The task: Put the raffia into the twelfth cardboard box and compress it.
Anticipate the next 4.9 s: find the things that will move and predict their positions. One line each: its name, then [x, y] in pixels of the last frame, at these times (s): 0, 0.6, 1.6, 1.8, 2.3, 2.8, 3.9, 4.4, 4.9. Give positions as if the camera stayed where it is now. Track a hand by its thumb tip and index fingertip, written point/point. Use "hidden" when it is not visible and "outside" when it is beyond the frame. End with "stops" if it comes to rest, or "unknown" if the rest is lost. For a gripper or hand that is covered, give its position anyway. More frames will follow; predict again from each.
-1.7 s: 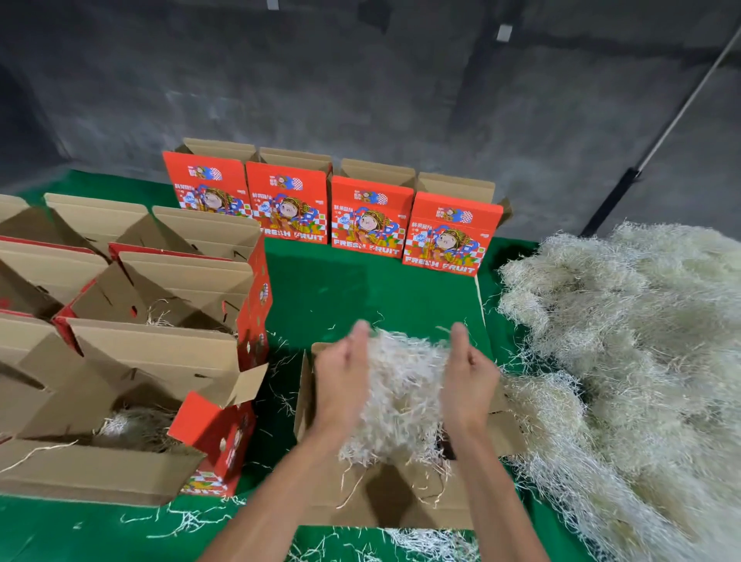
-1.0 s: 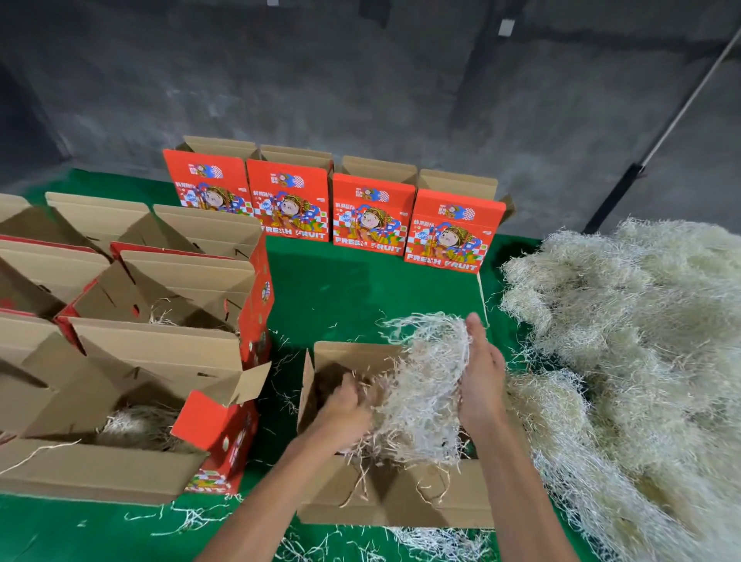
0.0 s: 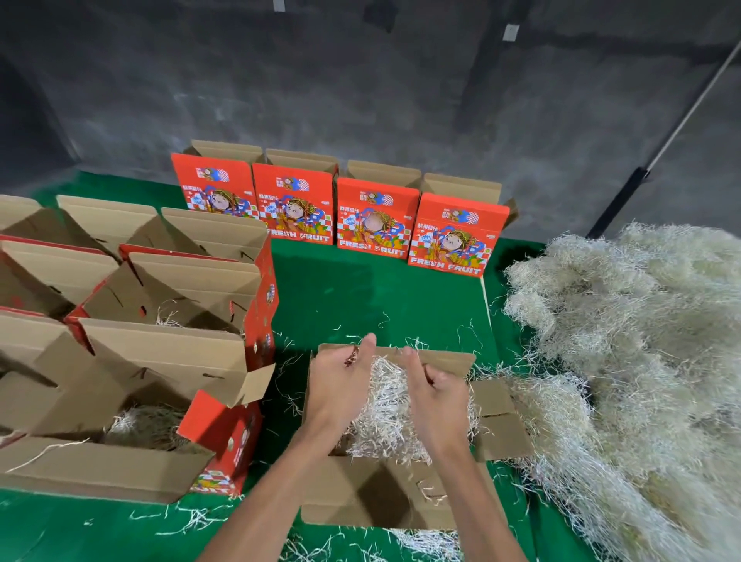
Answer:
bunch of pale shredded raffia: [388, 411] [402, 406] [408, 431] [397, 438] [394, 440] [385, 449] stops
left hand: [373, 336]/[354, 379] [353, 335]/[335, 375] [382, 439]/[390, 442] [370, 447]/[365, 448] [367, 422]/[376, 410] [340, 448]/[352, 428] [338, 449]/[341, 429] [362, 449]/[374, 446] [346, 457]/[355, 433]
right hand: [408, 352]/[411, 401] [447, 348]/[455, 391] [430, 433]/[421, 436] [427, 449]/[422, 448] [425, 428]/[414, 421] [423, 455]/[421, 455] [427, 437]/[422, 440] [418, 447]/[408, 443] [441, 463]/[410, 429]

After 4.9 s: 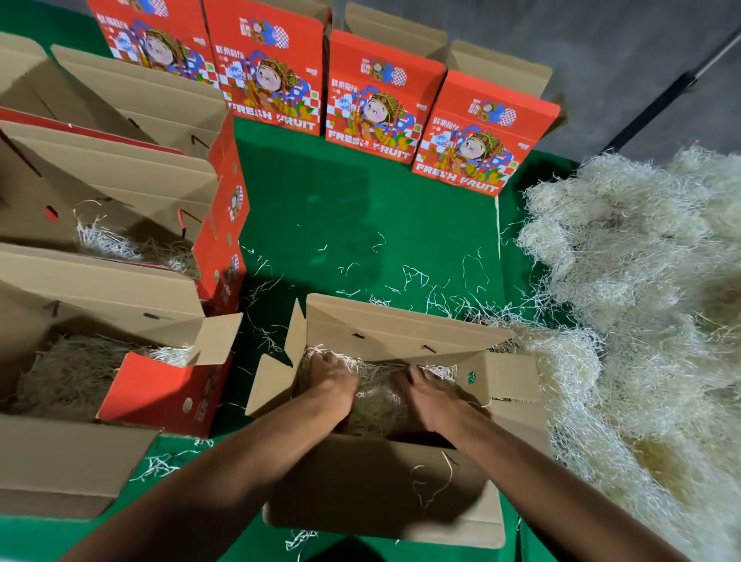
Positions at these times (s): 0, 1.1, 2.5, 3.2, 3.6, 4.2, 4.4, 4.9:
bunch of pale shredded raffia: [379, 397] [378, 410] [379, 399] [377, 405] [372, 412] [372, 400] [373, 399] [379, 397]
left hand: [331, 404]/[341, 375] [366, 380]/[374, 365] [358, 367]/[351, 381] [366, 366]/[347, 392] [359, 379]/[357, 358] [335, 410]/[331, 404] [338, 408]/[330, 404] [338, 405]/[337, 393]
right hand: [435, 414]/[402, 374] [401, 389]/[396, 385] [393, 361]/[413, 391] [407, 402]/[404, 402] [391, 392]/[394, 379] [416, 406]/[397, 375] [417, 405]/[407, 380] [428, 412]/[425, 397]

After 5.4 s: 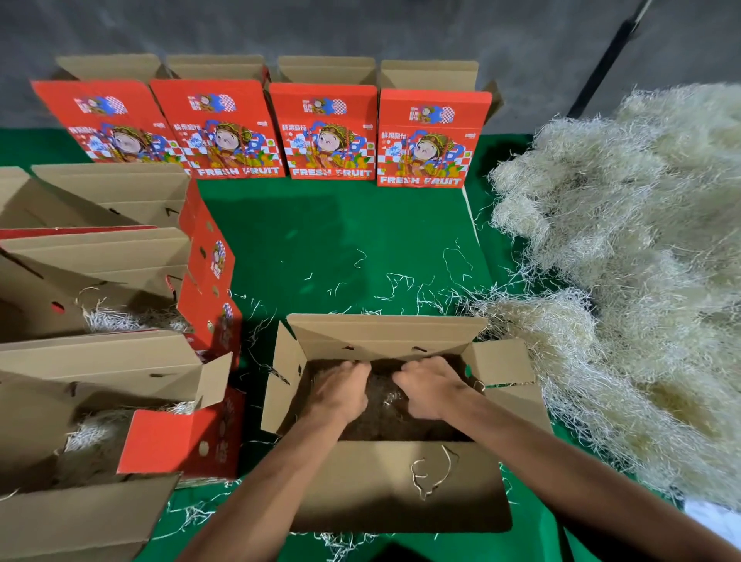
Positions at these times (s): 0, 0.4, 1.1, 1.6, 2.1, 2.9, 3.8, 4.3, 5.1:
left hand: [360, 390]/[365, 376] [334, 411]/[361, 393] [337, 412]/[337, 405] [356, 434]/[357, 429] [361, 403]/[355, 402] [351, 398]/[343, 385] [346, 419]/[342, 411] [340, 407]/[352, 383] [332, 401]/[335, 393]
right hand: [413, 394]/[407, 384] [428, 409]/[421, 389] [437, 408]/[434, 401] [427, 428]/[424, 430] [406, 399]/[406, 391] [428, 390]/[418, 392] [435, 409]/[430, 400] [391, 400]/[399, 388] [425, 391]/[423, 385]

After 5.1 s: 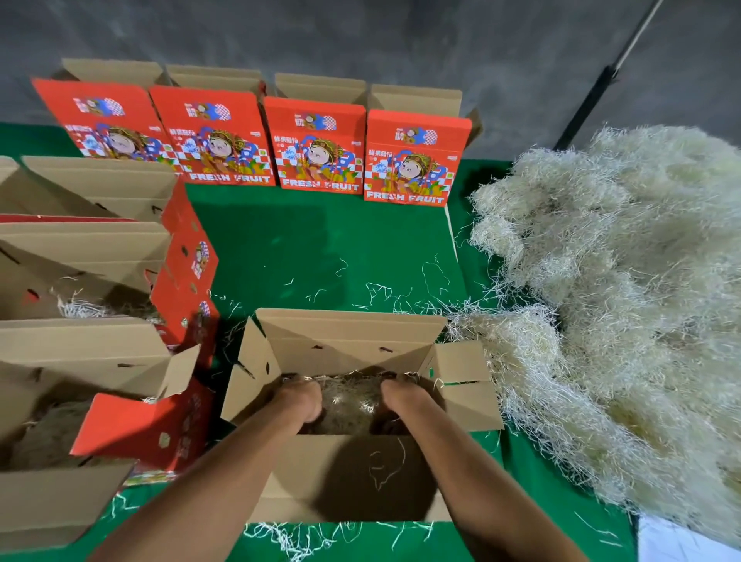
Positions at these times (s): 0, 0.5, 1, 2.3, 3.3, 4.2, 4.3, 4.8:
red Fresh Fruit cardboard box: [351, 413] [351, 413] [351, 413] [356, 380] [347, 337] [300, 261] [299, 248] [242, 232]
left hand: [301, 402]/[305, 395] [313, 445]/[307, 430] [341, 387]/[333, 401] [354, 343]/[353, 326] [343, 283]/[341, 274] [306, 244]/[307, 233] [304, 230]/[305, 221] [247, 214]/[253, 214]
right hand: [393, 396]/[392, 391] [401, 409]/[401, 402] [389, 394]/[387, 404] [319, 451]/[331, 420] [378, 394]/[423, 388] [386, 268]/[360, 274] [387, 252]/[356, 263] [311, 243]/[305, 254]

